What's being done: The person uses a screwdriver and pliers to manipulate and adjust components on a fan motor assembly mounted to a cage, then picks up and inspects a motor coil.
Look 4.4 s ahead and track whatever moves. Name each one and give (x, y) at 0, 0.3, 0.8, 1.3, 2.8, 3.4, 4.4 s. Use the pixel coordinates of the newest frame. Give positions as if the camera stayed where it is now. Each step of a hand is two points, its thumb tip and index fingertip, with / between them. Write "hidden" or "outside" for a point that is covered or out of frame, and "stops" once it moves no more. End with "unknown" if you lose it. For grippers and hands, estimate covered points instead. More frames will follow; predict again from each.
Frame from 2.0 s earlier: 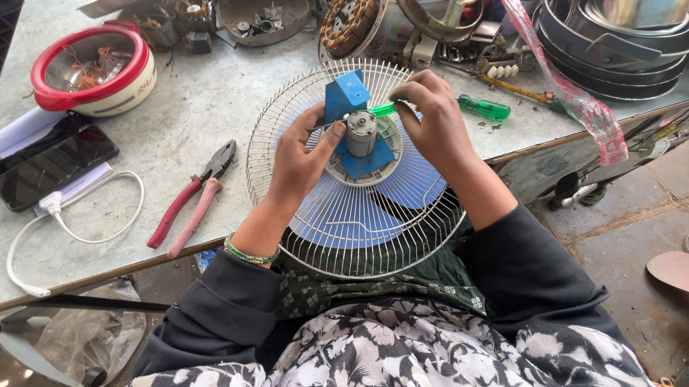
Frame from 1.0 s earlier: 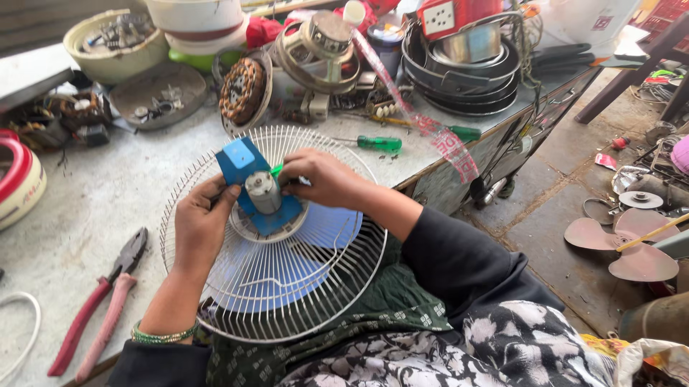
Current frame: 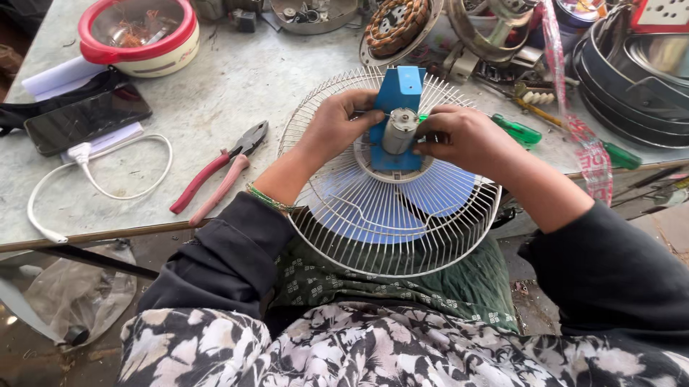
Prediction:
fan cage with blue bracket and motor: (393, 163) (396, 163) (403, 162) (401, 160) (395, 149) (392, 146) (395, 143)
red and pink handled pliers: (228, 163) (228, 163) (228, 163) (228, 163) (477, 190) (470, 184) (474, 188)
translucent bright green screwdriver: (422, 118) (428, 115) (432, 117) (432, 114) (443, 117) stops
left hand: (380, 117)/(385, 98) (389, 116)/(395, 98) (395, 119)/(399, 96) (372, 114)/(375, 83) (465, 233)/(455, 169) (431, 228)/(420, 183) (472, 218)/(482, 202)
right hand: (420, 151)/(418, 137) (424, 148)/(421, 135) (430, 147)/(434, 134) (436, 138)/(431, 129) (503, 205)/(503, 180) (496, 186)/(478, 153) (492, 202)/(477, 161)

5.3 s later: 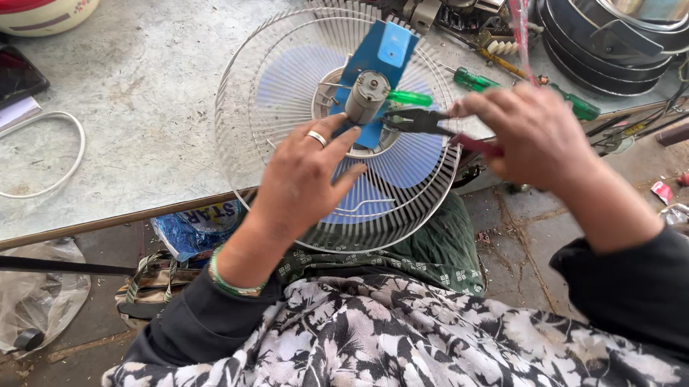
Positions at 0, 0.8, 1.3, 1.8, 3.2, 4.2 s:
fan cage with blue bracket and motor: (347, 120) (351, 117) (353, 120) (351, 118) (355, 117) (361, 118)
red and pink handled pliers: (452, 127) (455, 132) (460, 125) (465, 125) (446, 161) (473, 85)
left hand: (362, 168)/(355, 129) (378, 171)/(365, 130) (378, 170)/(365, 130) (380, 169)/(366, 129) (382, 185)/(407, 158) (386, 190)/(395, 172)
right hand: (483, 147)/(463, 102) (467, 157)/(462, 101) (485, 156)/(460, 93) (487, 172)/(479, 84) (450, 202)/(450, 128) (499, 78)/(464, 69)

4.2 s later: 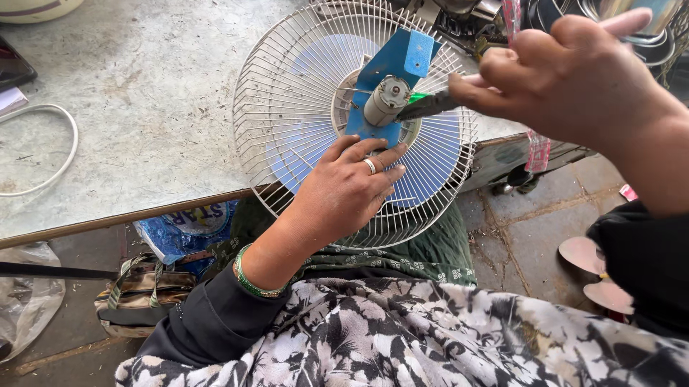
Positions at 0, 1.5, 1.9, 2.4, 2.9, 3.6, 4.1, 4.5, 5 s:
fan cage with blue bracket and motor: (366, 118) (370, 133) (381, 134) (376, 142) (377, 130) (369, 136) (336, 117) stops
red and pink handled pliers: (474, 88) (483, 52) (494, 80) (521, 127) (488, 132) (510, 142) (454, 104) (465, 103) (465, 103)
translucent bright green screwdriver: (418, 98) (418, 98) (418, 98) (418, 98) (418, 98) (418, 98) (418, 98) (418, 98) (414, 83)
left hand: (390, 190)/(398, 173) (445, 113)/(431, 74) (443, 118)/(427, 90) (465, 144)/(465, 115) (393, 139)/(378, 55) (380, 130)/(346, 82) (347, 113)/(308, 65) (342, 142)/(314, 87) (337, 156)/(321, 111)
right hand: (502, 81)/(470, 71) (468, 80)/outside (567, 38)/(575, 36) (531, 123)/outside (564, 122)/(630, 105) (578, 145)/(583, 138) (459, 126)/(495, 107) (402, 113)/(411, 87) (364, 116)/(369, 102)

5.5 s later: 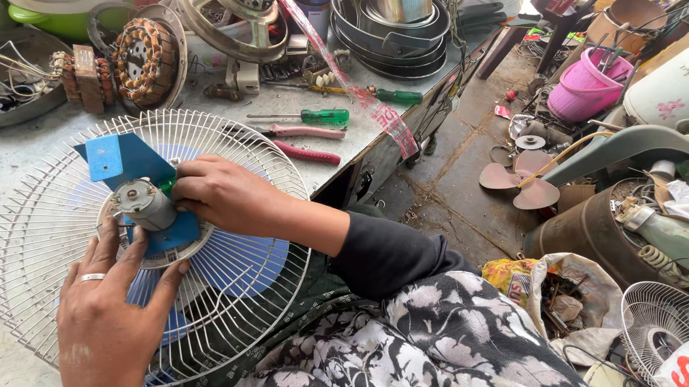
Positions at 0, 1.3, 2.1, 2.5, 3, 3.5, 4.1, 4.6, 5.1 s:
translucent bright green screwdriver: (169, 186) (173, 191) (170, 189) (168, 191) (165, 185) (174, 179) (176, 174) (179, 173) (184, 170)
left hand: (182, 266)/(138, 236) (183, 263)/(139, 233) (183, 262)/(139, 234) (184, 261)/(139, 233) (185, 259)/(140, 226) (192, 256)/(143, 224) stops
right hand: (181, 212)/(177, 199) (181, 215)/(185, 197) (184, 213)/(175, 201) (180, 209)/(174, 200) (182, 208)/(180, 195) (194, 203)/(194, 190) (194, 200)/(187, 190) stops

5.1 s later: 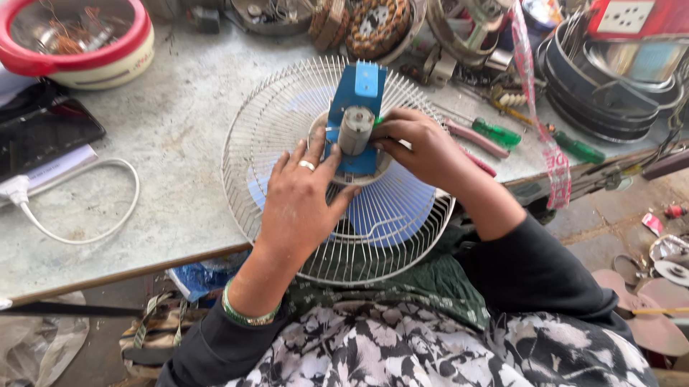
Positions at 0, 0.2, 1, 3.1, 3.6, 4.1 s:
fan cage with blue bracket and motor: (344, 161) (346, 164) (341, 153) hidden hidden (393, 162)
translucent bright green screwdriver: (379, 121) (402, 133) stops
small copper stator coil with wires: (331, 24) (331, 24) (318, 24) outside outside hidden
right hand: (379, 146)/(375, 135) (406, 83)/(410, 73) (309, 25)/outside outside outside outside

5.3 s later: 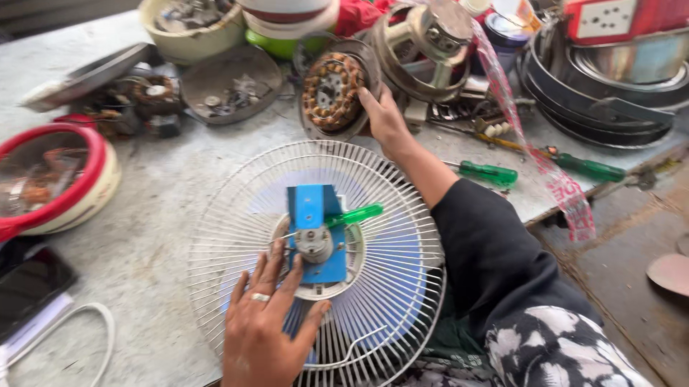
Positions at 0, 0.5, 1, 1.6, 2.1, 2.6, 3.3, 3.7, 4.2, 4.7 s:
fan cage with blue bracket and motor: (317, 260) (317, 259) (320, 263) (321, 260) (321, 260) (321, 258) (318, 259) (318, 258) (314, 259) (327, 229)
round motor coil on metal disc: (335, 91) (346, 79) (430, 28) (451, 24) (465, 29) (490, 24) (503, 25) (532, 21) (578, 18) outside
left hand: (323, 306)/(297, 262) (319, 304)/(293, 263) (320, 311)/(294, 266) (319, 306)/(296, 264) (318, 308)/(295, 264) (321, 308)/(296, 264) (321, 308)/(295, 262) (319, 309)/(296, 263) (314, 304)/(291, 262) (446, 258)/(445, 213)
right hand: (363, 90)/(365, 78) (391, 73)/(384, 61) (488, 47)/(481, 30) (492, 61)/(474, 46) (503, 38)/(478, 16) (511, 55)/(498, 39) (517, 52)/(500, 41) (538, 47)/(531, 32) (628, 72)/(636, 42) outside

